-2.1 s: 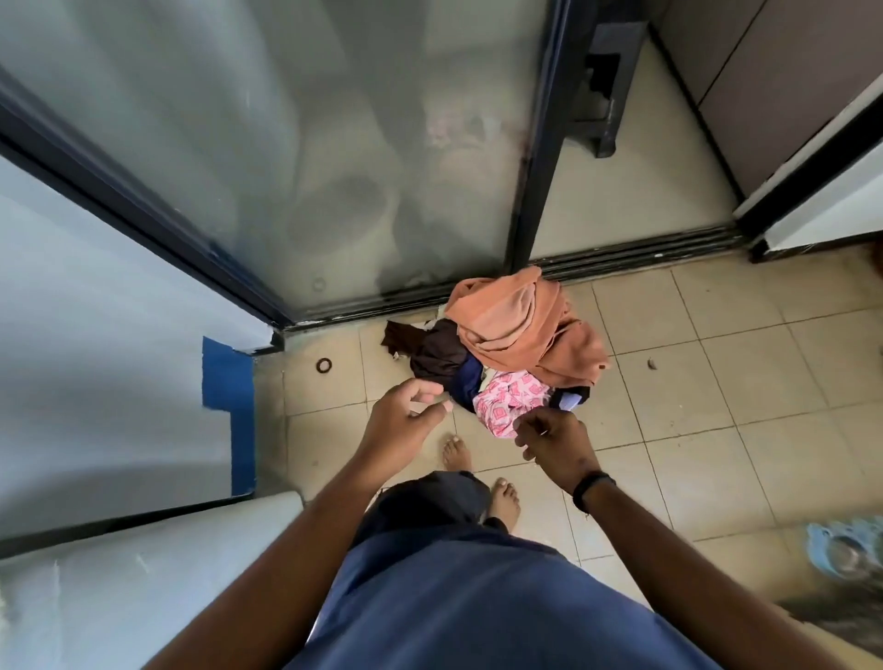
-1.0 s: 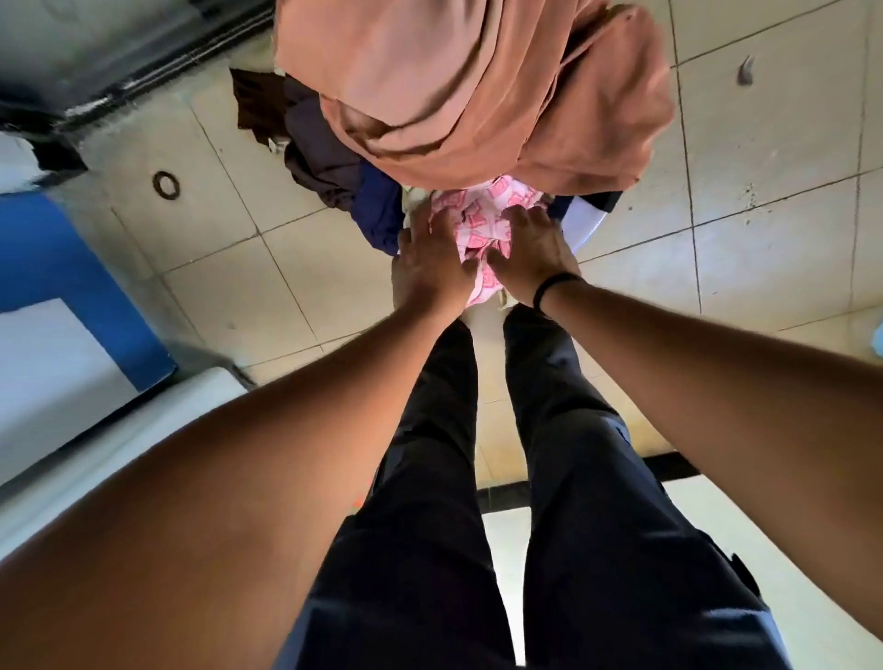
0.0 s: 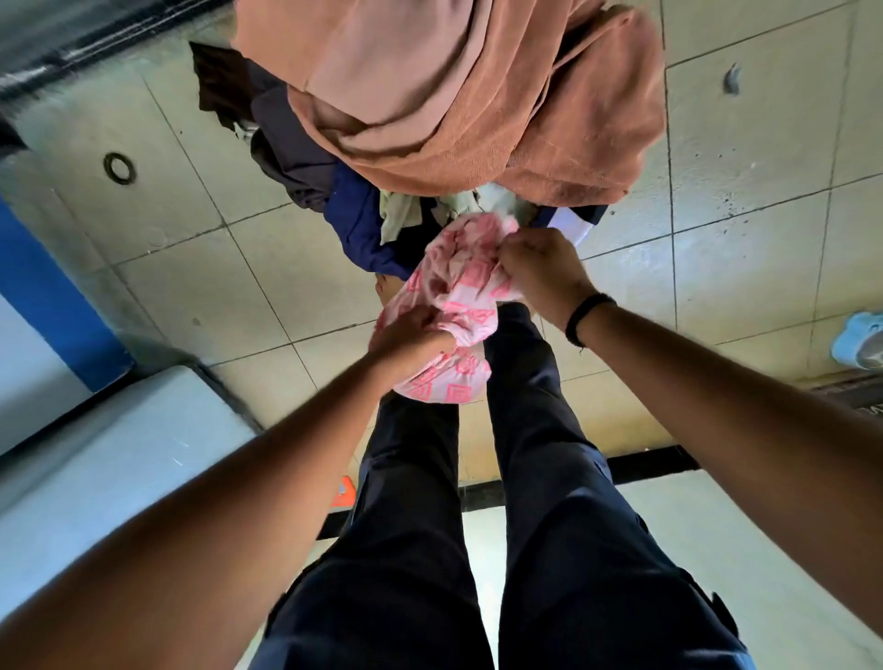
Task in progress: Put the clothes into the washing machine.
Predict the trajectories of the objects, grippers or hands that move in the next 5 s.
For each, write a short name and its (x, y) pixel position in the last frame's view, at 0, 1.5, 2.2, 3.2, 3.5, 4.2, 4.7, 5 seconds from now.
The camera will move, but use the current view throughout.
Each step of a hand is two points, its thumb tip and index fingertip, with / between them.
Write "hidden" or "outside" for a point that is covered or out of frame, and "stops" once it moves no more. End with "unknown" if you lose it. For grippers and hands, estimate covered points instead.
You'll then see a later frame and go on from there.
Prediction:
pink patterned cloth: (453, 297) (315, 507) hidden outside outside outside outside outside
left hand: (455, 346)/(445, 333) (315, 538)/(271, 454) unknown
right hand: (496, 260)/(508, 284) (155, 400)/(253, 440) unknown

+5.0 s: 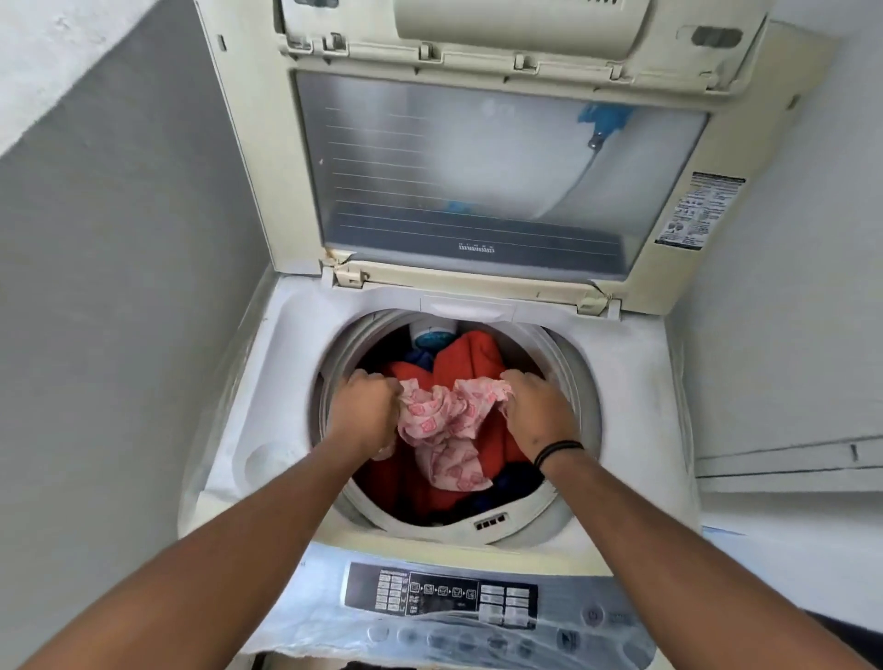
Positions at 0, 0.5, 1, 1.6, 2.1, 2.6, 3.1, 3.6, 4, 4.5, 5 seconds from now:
pink patterned cloth: (447, 426) (445, 417) (446, 412) (439, 408) (439, 408) hidden hidden hidden hidden hidden hidden
left hand: (388, 404)/(399, 391) (425, 391)/(420, 349) (422, 423)/(425, 374) (461, 504)/(464, 448) outside outside outside outside outside outside outside
right hand: (515, 399)/(505, 391) (483, 379)/(480, 366) (465, 445)/(464, 396) (558, 523)/(561, 512) outside outside outside outside outside outside outside

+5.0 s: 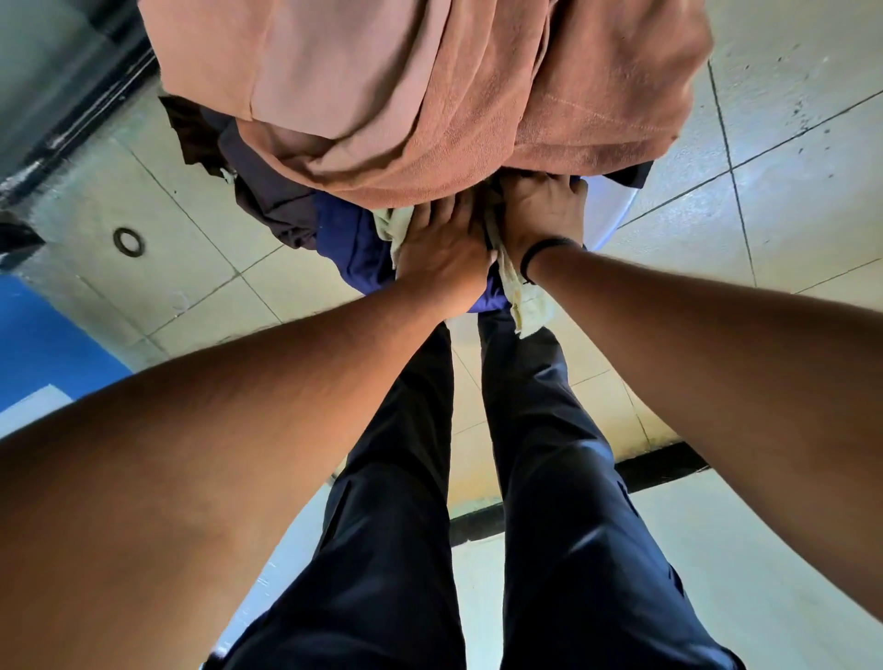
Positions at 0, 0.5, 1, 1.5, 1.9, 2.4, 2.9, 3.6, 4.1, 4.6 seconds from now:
cream garment: (497, 249) (475, 216) (471, 261) (431, 300) (433, 271) (406, 304) (458, 441) hidden hidden hidden
left hand: (491, 246)/(474, 194) (505, 307)/(483, 239) (448, 263)/(421, 249) (513, 424)/(515, 431) (430, 234)/(384, 245) (469, 418)/(454, 423) (486, 470)/(442, 473) unknown
right hand: (510, 196)/(509, 192) (532, 270)/(531, 270) (456, 366)/(473, 373) (466, 288)/(453, 225) (447, 383)/(441, 306) (440, 315)/(461, 247) (461, 385)/(469, 409) unknown

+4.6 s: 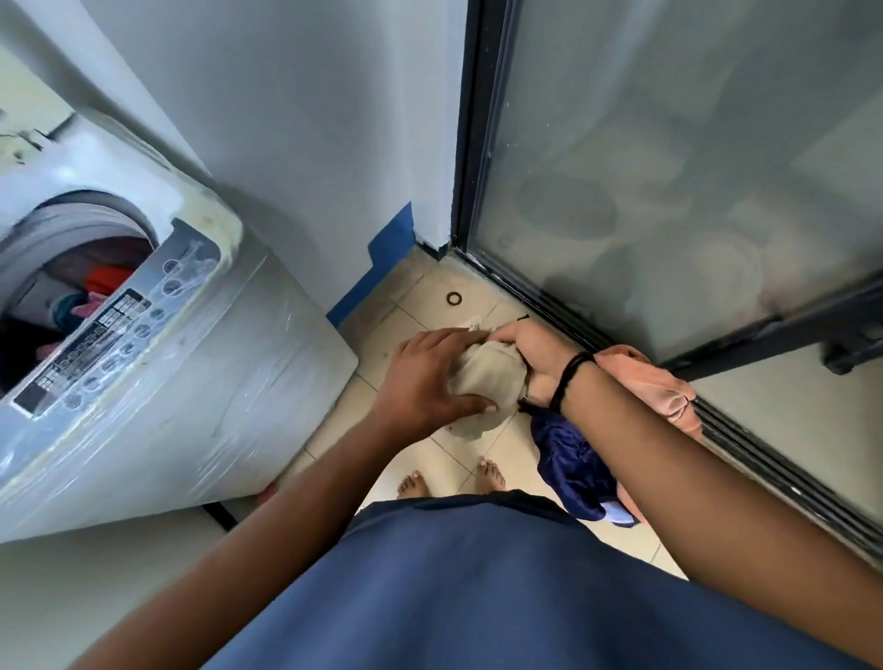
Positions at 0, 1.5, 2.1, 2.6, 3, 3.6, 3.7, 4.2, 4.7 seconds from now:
cream garment: (484, 383) (291, 324) outside outside (14, 293) (85, 335) (99, 342) (140, 363) (106, 347)
left hand: (491, 394)/(482, 337) (263, 329)/(261, 317) outside outside outside (83, 347)/(66, 326) (95, 352)/(78, 331) (123, 387)/(124, 395) (62, 350)/(62, 352)
right hand: (482, 345)/(468, 350) (327, 270)/(324, 310) outside outside (34, 217)/(27, 223) (126, 321)/(125, 311) (117, 327)/(101, 308) (123, 340)/(112, 340) (68, 281)/(59, 288)

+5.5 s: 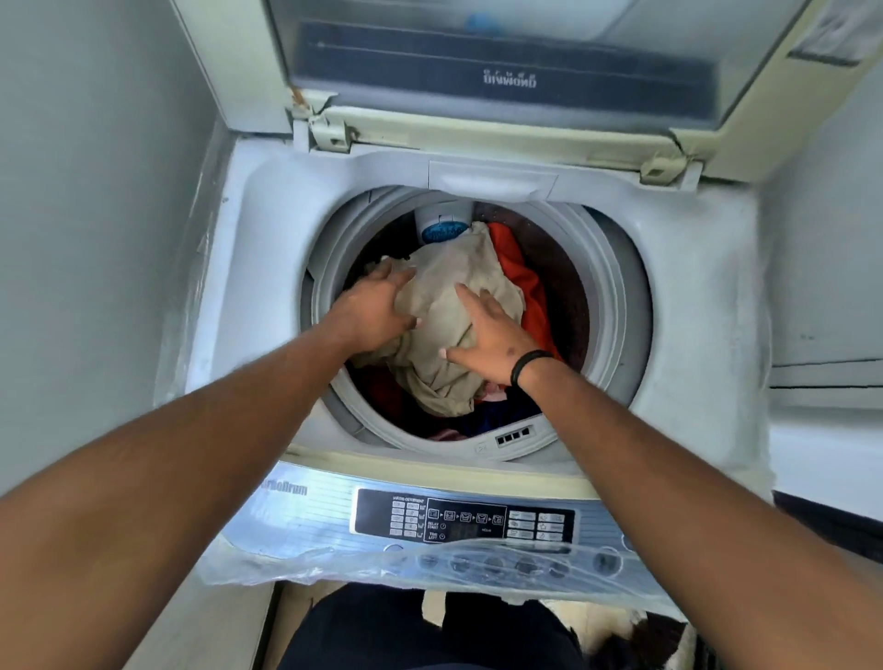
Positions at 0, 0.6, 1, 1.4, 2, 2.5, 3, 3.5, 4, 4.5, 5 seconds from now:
left hand: (419, 323)/(410, 267) (447, 380)/(446, 358) (604, 483)/(607, 472) outside outside outside outside outside outside outside outside
right hand: (442, 353)/(457, 285) (659, 463)/(642, 481) (768, 625)/(746, 635) outside outside outside outside outside outside outside outside

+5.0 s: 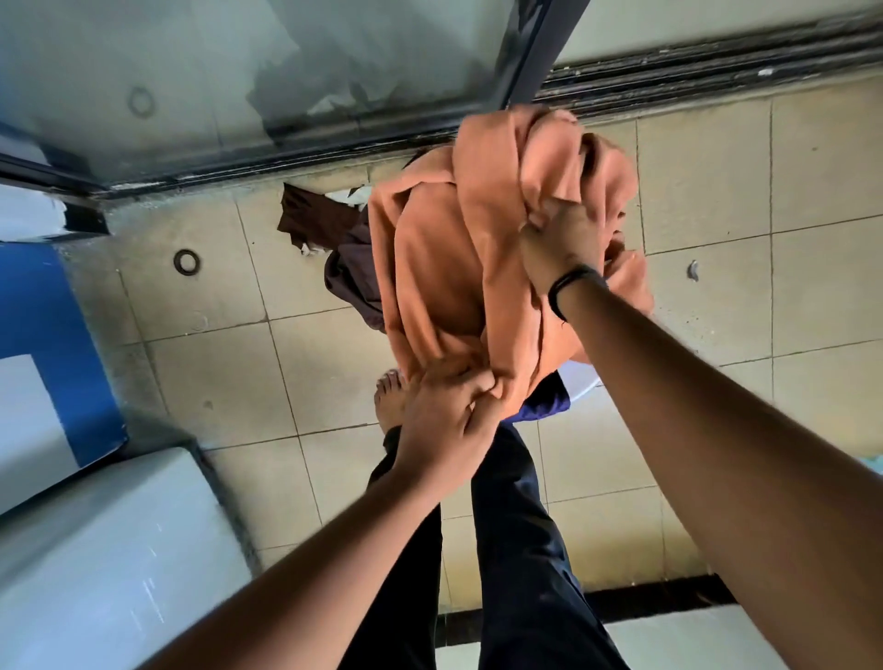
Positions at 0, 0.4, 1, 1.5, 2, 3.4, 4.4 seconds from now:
salmon-orange garment: (497, 249) (496, 281) (622, 420) (650, 444) (653, 485) (620, 604) (813, 616)
left hand: (492, 385)/(485, 410) (392, 283)/(395, 295) (588, 595)/outside unknown
right hand: (528, 223)/(526, 231) (414, 363)/(450, 412) unknown

